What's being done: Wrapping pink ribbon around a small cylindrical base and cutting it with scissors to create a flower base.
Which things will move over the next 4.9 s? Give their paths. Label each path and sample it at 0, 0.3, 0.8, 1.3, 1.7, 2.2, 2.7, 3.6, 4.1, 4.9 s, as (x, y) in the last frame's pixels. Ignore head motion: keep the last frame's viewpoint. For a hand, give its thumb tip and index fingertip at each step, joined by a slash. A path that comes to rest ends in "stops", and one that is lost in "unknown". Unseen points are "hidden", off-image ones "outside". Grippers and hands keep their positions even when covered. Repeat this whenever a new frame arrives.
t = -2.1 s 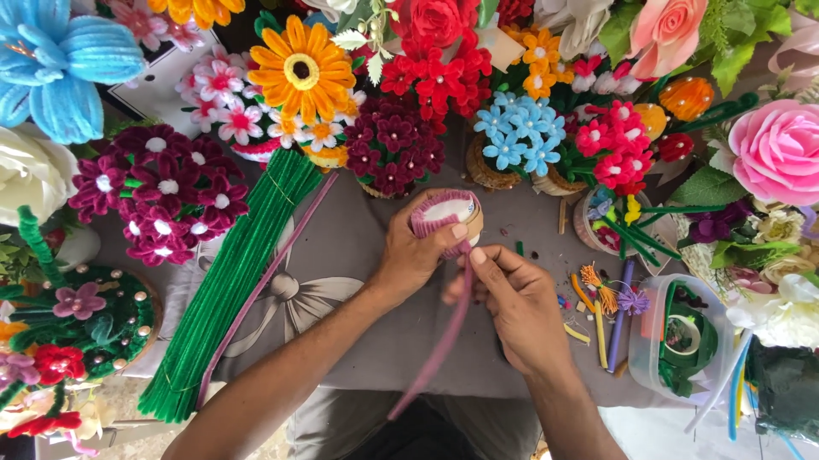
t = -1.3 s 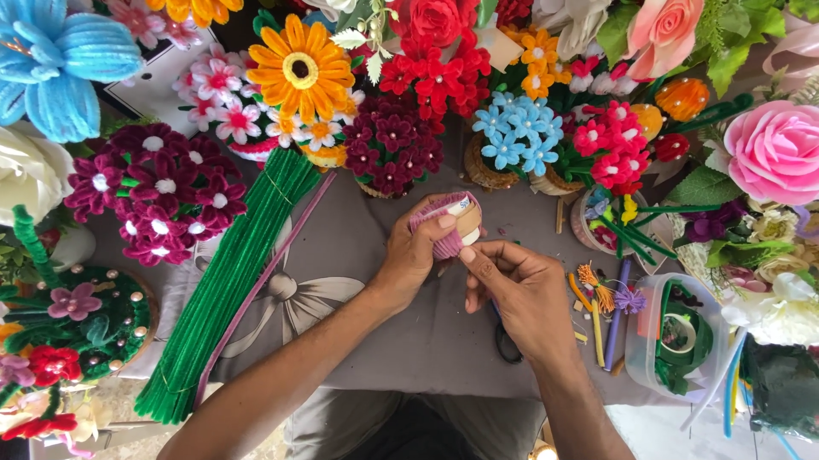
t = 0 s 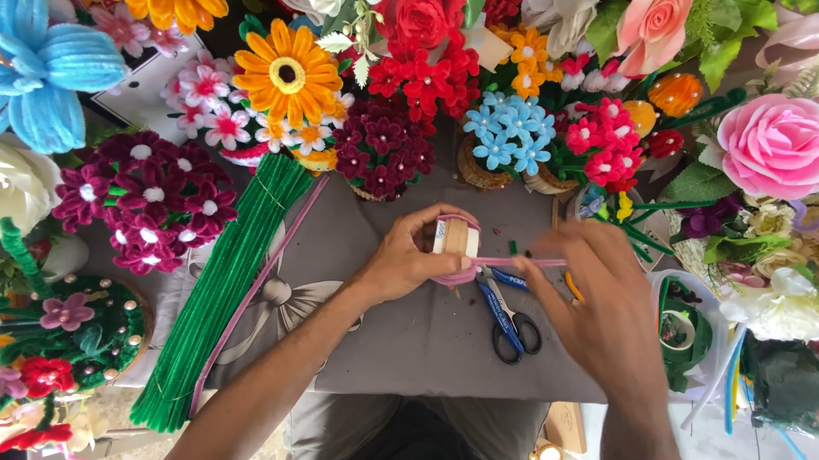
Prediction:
small cylindrical base with pink wrapping: (454, 245) (455, 243) (450, 233) (449, 234) (450, 234) (453, 236) (445, 229) (455, 236) (461, 239) (453, 227)
pink pipe cleaner: (531, 262) (553, 267) (546, 247) (546, 247) (545, 245) (550, 253) (554, 254) (554, 254) (554, 254) (537, 258)
blue-handled cutting pliers: (498, 291) (498, 291) (524, 304) (505, 297) (506, 297) (508, 298) (514, 298) (481, 302) stops
left hand: (467, 264)/(474, 231) (470, 261)/(473, 226) (464, 250)/(466, 219) (464, 250)/(466, 218) (465, 251)/(467, 218) (466, 254)/(469, 222) (454, 245)/(460, 212) (470, 251)/(469, 216) (477, 263)/(477, 214) (467, 236)/(465, 206)
right hand: (511, 275)/(528, 257) (487, 323)/(521, 271) (513, 327)/(508, 286) (508, 304)/(486, 305) (509, 301)/(491, 310) (509, 297)/(497, 324) (499, 307)/(513, 282) (481, 264)/(487, 249) (487, 253)/(481, 262) (491, 268)/(487, 257)

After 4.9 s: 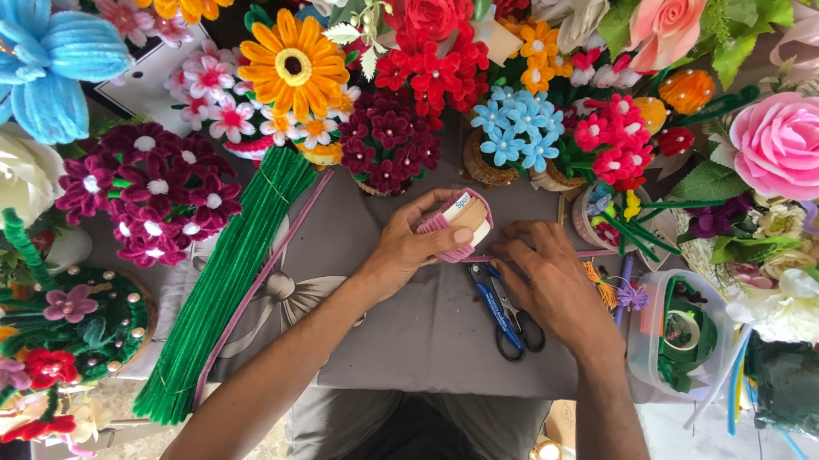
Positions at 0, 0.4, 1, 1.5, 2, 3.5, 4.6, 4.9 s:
small cylindrical base with pink wrapping: (458, 224) (455, 223) (450, 221) (455, 225) (456, 230) (456, 233) (474, 261) (471, 262)
pink pipe cleaner: (544, 256) (511, 208) (495, 253) (474, 274) (485, 343) (486, 331) (497, 278) (503, 284)
left hand: (472, 233)/(471, 202) (451, 222)/(466, 203) (469, 239)/(471, 205) (473, 243)/(474, 209) (475, 248)/(478, 215) (477, 251)/(482, 222) (483, 284)/(497, 239) (479, 286)/(494, 240)
right hand: (496, 265)/(492, 255) (520, 227)/(518, 222) (486, 248)/(491, 242) (476, 264)/(471, 269) (473, 275)/(468, 276) (486, 253)/(492, 233) (491, 288)/(487, 283) (493, 292)/(482, 288)

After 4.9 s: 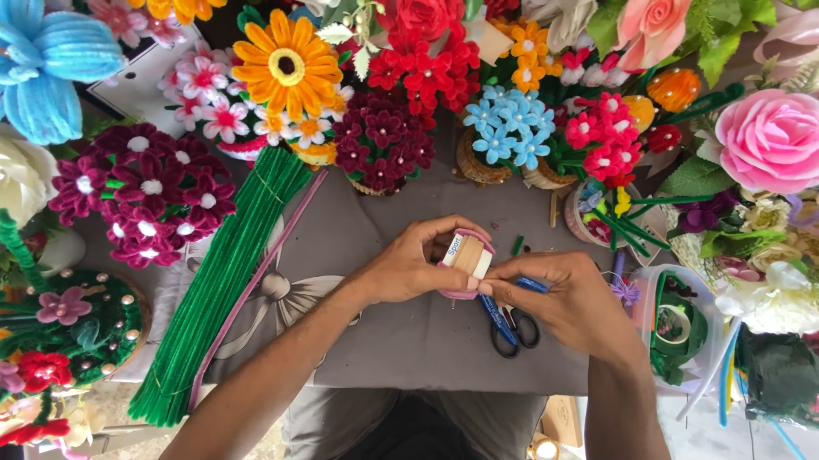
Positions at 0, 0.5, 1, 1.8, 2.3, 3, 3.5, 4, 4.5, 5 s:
small cylindrical base with pink wrapping: (466, 259) (452, 229) (449, 222) (454, 228) (455, 226) (458, 228) (461, 231) (460, 228) (456, 230) (451, 228)
pink pipe cleaner: (496, 279) (543, 240) (544, 230) (547, 230) (553, 236) (553, 236) (553, 236) (541, 239) (525, 200) (476, 273)
blue-handled cutting pliers: (502, 300) (502, 300) (532, 282) (505, 286) (508, 282) (503, 279) (494, 295) stops
left hand: (474, 283)/(488, 237) (465, 249)/(469, 211) (458, 242)/(462, 203) (467, 247)/(469, 209) (466, 245)/(467, 206) (472, 249)/(469, 207) (480, 259)/(473, 202) (477, 259)/(472, 196) (477, 254)/(474, 207) (476, 250)/(473, 209)
right hand: (488, 288)/(476, 285) (479, 314)/(513, 262) (513, 309)/(523, 272) (508, 293)/(490, 294) (505, 291)/(497, 306) (497, 273)/(503, 256) (490, 252)/(486, 247) (502, 258)/(498, 242) (539, 215)/(536, 216) (474, 268)/(469, 268)

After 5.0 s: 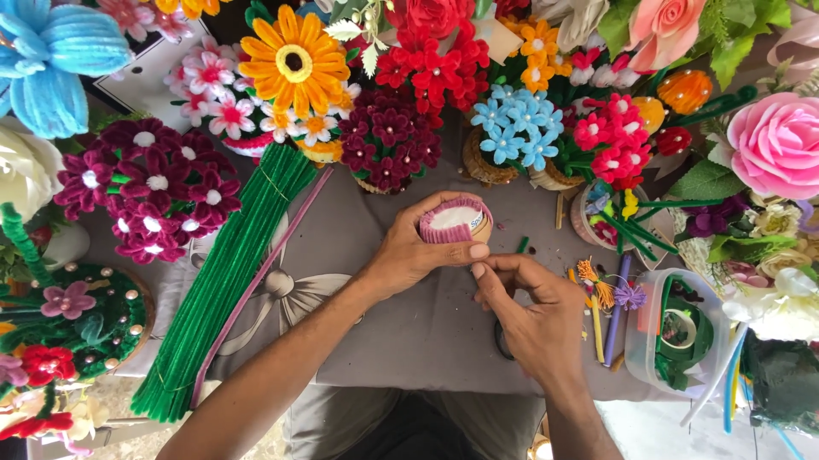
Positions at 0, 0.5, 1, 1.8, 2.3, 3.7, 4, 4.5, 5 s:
small cylindrical base with pink wrapping: (457, 227) (457, 230) (461, 238) (458, 248) (459, 248) (447, 223) (447, 223) (467, 234) (471, 263)
pink pipe cleaner: (482, 275) (495, 316) (474, 312) (464, 324) (467, 323) (484, 310) (467, 256) (519, 314) (517, 280)
left hand: (482, 251)/(479, 209) (483, 251)/(480, 216) (485, 256)/(485, 224) (488, 277)/(489, 239) (488, 276)/(490, 239) (473, 239)/(469, 207) (471, 220)/(469, 192) (459, 213)/(482, 203) (483, 280)/(493, 237)
right hand: (479, 269)/(474, 269) (475, 267)/(470, 277) (496, 263)/(496, 249) (484, 261)/(470, 247) (480, 262)/(478, 248) (470, 276)/(477, 269) (466, 259)/(460, 267) (480, 262)/(473, 260) (495, 287)/(490, 289)

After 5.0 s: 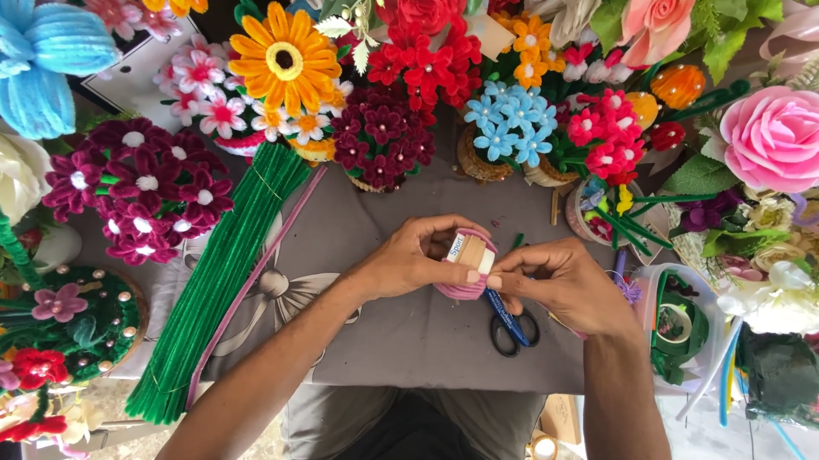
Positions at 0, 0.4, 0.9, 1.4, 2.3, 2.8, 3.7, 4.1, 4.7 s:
small cylindrical base with pink wrapping: (467, 261) (456, 233) (450, 222) (455, 225) (461, 230) (455, 226) (462, 231) (472, 243) (463, 231)
pink pipe cleaner: (512, 277) (535, 246) (529, 219) (533, 230) (534, 237) (524, 237) (524, 237) (524, 237) (510, 255)
blue-handled cutting pliers: (503, 310) (503, 310) (525, 289) (506, 283) (512, 282) (501, 285) stops
left hand: (479, 277)/(489, 234) (469, 249)/(472, 211) (462, 239)/(461, 199) (467, 245)/(468, 204) (472, 256)/(474, 209) (468, 245)/(467, 202) (480, 259)/(474, 201) (484, 273)/(486, 212) (477, 255)/(476, 204)
right hand: (491, 284)/(486, 286) (504, 314)/(532, 268) (517, 310)/(520, 271) (513, 296)/(494, 287) (517, 294)/(519, 322) (489, 304)/(513, 265) (488, 252)/(489, 247) (485, 262)/(481, 267) (508, 236)/(512, 235)

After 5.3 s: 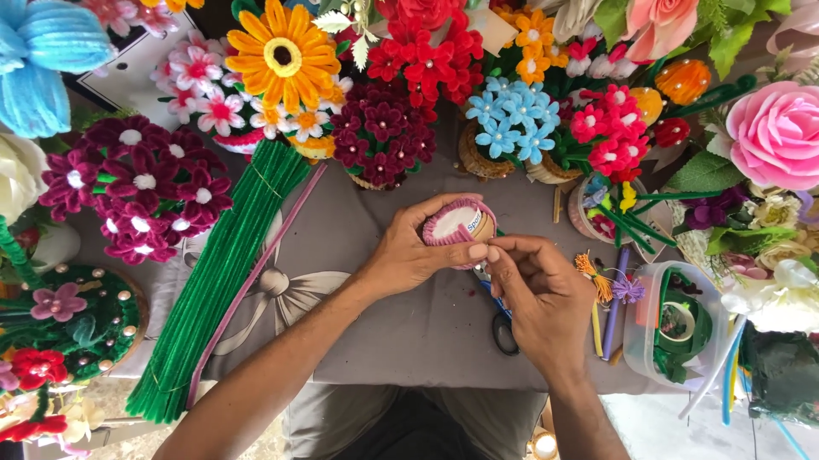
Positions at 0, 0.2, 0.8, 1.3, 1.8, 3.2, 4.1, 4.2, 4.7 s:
small cylindrical base with pink wrapping: (461, 229) (460, 228) (459, 231) (458, 234) (456, 240) (447, 219) (465, 246) (455, 231) (449, 220)
pink pipe cleaner: (498, 275) (483, 274) (476, 282) (474, 294) (465, 302) (465, 257) (492, 267) (496, 252) (501, 233)
blue-handled cutting pliers: (490, 286) (490, 286) (490, 286) (490, 286) (490, 286) (490, 286) (490, 286) (490, 286) (508, 278)
left hand: (487, 256)/(483, 200) (483, 252)/(484, 201) (482, 250)/(482, 216) (480, 254)/(482, 219) (480, 261)/(486, 226) (474, 231)/(466, 193) (477, 266)/(485, 220) (468, 249)/(471, 204) (458, 234)/(459, 196)
right hand: (497, 254)/(494, 246) (490, 263)/(488, 252) (478, 270)/(477, 270) (482, 273)/(482, 270) (482, 260)/(477, 242) (467, 266)/(467, 268) (493, 269)/(493, 260) (510, 261)/(515, 243) (498, 302)/(511, 257)

